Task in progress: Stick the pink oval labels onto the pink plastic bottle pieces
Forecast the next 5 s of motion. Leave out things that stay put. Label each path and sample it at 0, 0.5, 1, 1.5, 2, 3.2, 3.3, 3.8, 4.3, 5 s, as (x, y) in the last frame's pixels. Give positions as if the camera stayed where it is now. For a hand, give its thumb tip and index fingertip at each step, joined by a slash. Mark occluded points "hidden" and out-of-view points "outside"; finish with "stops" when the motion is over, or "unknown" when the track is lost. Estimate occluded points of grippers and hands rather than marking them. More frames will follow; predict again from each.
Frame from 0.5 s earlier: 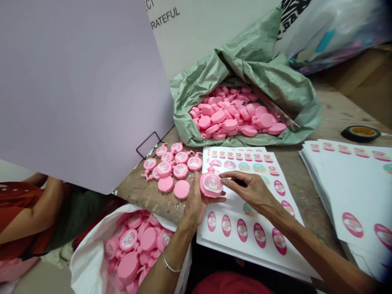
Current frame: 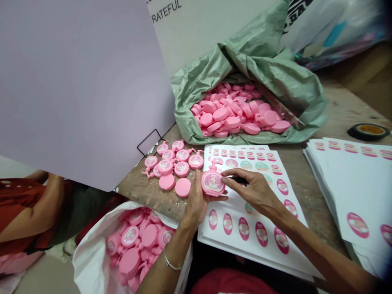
pink plastic bottle piece: (213, 183) (213, 183) (212, 182) (174, 163) (180, 162) stops
pink plastic bottle piece: hidden hidden (253, 126) (252, 125) (240, 152) (212, 175) (210, 177) (211, 177) (205, 179) (212, 181)
small black cutter: (239, 180) (239, 179) (234, 172) (242, 169) (250, 166) (228, 171) (229, 171) hidden hidden (236, 175)
pink oval label: (213, 181) (213, 181) (211, 180) (174, 163) (180, 161) stops
pink oval label: hidden hidden hidden hidden hidden (220, 173) (220, 173) (214, 166) (224, 156) (212, 179)
left hand: (198, 170)/(212, 169) (199, 169)/(213, 170) (221, 180)/(216, 173) (180, 159)/(172, 151) (231, 161)/(228, 154) unknown
right hand: (222, 179)/(221, 178) (223, 178)/(222, 177) (223, 176)/(228, 166) (254, 133)/(257, 126) (245, 163)/(247, 159) (228, 169)/(229, 172) (228, 170)/(230, 172) (220, 167)/(227, 169) (232, 154)/(231, 158) (220, 175)/(219, 174)

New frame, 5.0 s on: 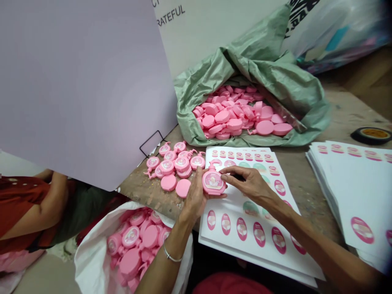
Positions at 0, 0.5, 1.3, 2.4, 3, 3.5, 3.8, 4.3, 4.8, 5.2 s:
pink plastic bottle piece: (214, 182) (214, 183) (214, 181) (223, 186) (223, 188) (222, 188) (223, 191) (222, 188) stops
small black cutter: (238, 176) (238, 177) (237, 175) (242, 178) (237, 186) (233, 183) (239, 176) (238, 186) stops
pink oval label: (213, 180) (214, 181) (213, 179) (222, 185) (222, 190) (221, 187) (228, 184) (224, 188) stops
left hand: (199, 166)/(213, 167) (199, 166)/(214, 167) (219, 178)/(216, 169) (213, 171)/(219, 169) (216, 171)/(223, 171) (213, 170)/(225, 172) (218, 174)/(229, 177) (212, 169)/(228, 174) stops
right hand: (222, 176)/(221, 176) (221, 176)/(221, 176) (224, 175)/(225, 171) (237, 178)/(238, 178) (233, 184)/(237, 181) (227, 185)/(227, 187) (228, 179)/(231, 186) (228, 187)/(230, 186) stops

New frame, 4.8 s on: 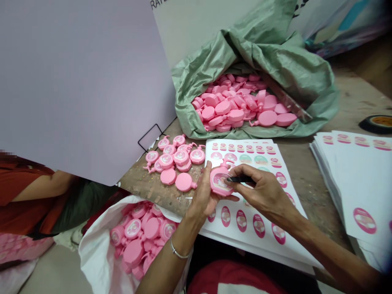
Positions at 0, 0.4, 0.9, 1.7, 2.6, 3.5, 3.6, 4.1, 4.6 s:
pink plastic bottle piece: (222, 180) (222, 181) (220, 180) (222, 178) (223, 180) (179, 168) stops
pink plastic bottle piece: (268, 118) (268, 118) (268, 118) (268, 118) (268, 118) (261, 116) (250, 125) (215, 166) (220, 170)
small black cutter: (238, 179) (238, 178) (236, 178) (239, 175) (258, 155) (248, 161) (247, 162) (243, 164) (244, 166)
pink oval label: (223, 180) (223, 181) (221, 180) (221, 174) (221, 178) (179, 167) stops
left hand: (210, 162)/(229, 168) (209, 162)/(229, 168) (205, 161)/(228, 166) (225, 173)/(226, 163) (228, 175)/(226, 170) (230, 163)/(231, 166) (240, 157)/(237, 152) (213, 160)/(215, 162) (223, 165)/(222, 166)
right hand: (227, 181)/(229, 180) (229, 181)/(229, 179) (229, 181)/(228, 179) (234, 178)/(230, 176) (239, 160)/(246, 150) (262, 116)/(272, 125) (257, 128)/(264, 140) (246, 160)/(247, 164) (243, 164)/(244, 167)

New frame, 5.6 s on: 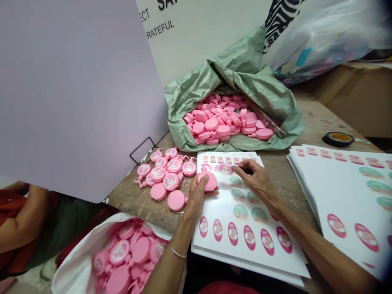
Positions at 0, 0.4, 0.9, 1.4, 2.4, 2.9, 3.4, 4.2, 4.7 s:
pink plastic bottle piece: (207, 181) (213, 183) (213, 183) (212, 183) (170, 171) (136, 196) stops
pink plastic bottle piece: hidden hidden hidden hidden hidden (219, 157) (217, 196) (208, 173) (211, 174)
small black cutter: (246, 169) (237, 178) (236, 178) (235, 178) (232, 172) (230, 169) (228, 201) (231, 166) (229, 165)
pink oval label: (225, 169) (215, 180) (213, 181) (213, 180) (162, 190) (135, 195) stops
left hand: (209, 175)/(209, 175) (200, 171)/(215, 173) (201, 171)/(215, 175) (201, 170)/(215, 173) (176, 167)/(172, 166) (198, 162)/(211, 168) unknown
right hand: (232, 168)/(236, 169) (222, 176)/(219, 175) (221, 177)/(219, 177) (221, 177)/(219, 176) (228, 145)/(232, 138) (231, 160)/(220, 154) (232, 197)/(216, 190) (230, 166)/(230, 168) (223, 165)/(228, 166)

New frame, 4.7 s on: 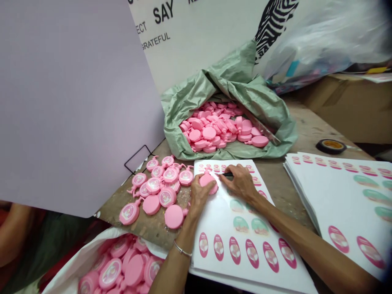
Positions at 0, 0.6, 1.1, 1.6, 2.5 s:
small black cutter: (227, 174) (235, 182) (233, 183) (233, 182) (222, 164)
pink oval label: (214, 176) (212, 185) (209, 185) (209, 184) hidden
left hand: (215, 180)/(207, 174) (198, 171)/(214, 175) (194, 173)/(209, 171) (193, 172)/(209, 172) unknown
right hand: (220, 174)/(225, 175) (219, 180)/(216, 177) (218, 181)/(216, 177) (217, 181)/(216, 176) (210, 173)/(219, 156)

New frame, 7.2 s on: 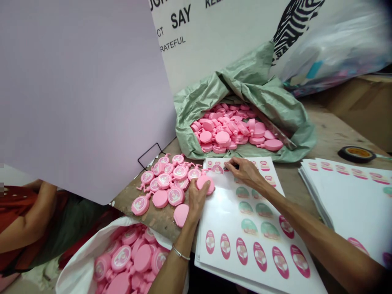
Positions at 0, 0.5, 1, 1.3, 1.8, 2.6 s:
pink plastic bottle piece: (206, 185) (208, 183) (209, 180) (207, 163) (209, 158) (214, 161)
small black cutter: (232, 167) (230, 169) (226, 167) (223, 166) (224, 171) (223, 172)
sheet of oval labels: (246, 216) (246, 216) (252, 212) (255, 213) (267, 214) (268, 215)
left hand: (209, 181)/(203, 179) (211, 178)/(205, 177) (213, 174)/(206, 174) (210, 157)/(208, 159) (216, 162)/(209, 155) (217, 170)/(211, 158)
right hand: (227, 163)/(229, 168) (223, 171)/(225, 170) (221, 164)/(225, 168) (222, 167)/(222, 169) (224, 172)/(223, 173) (224, 173)/(223, 174)

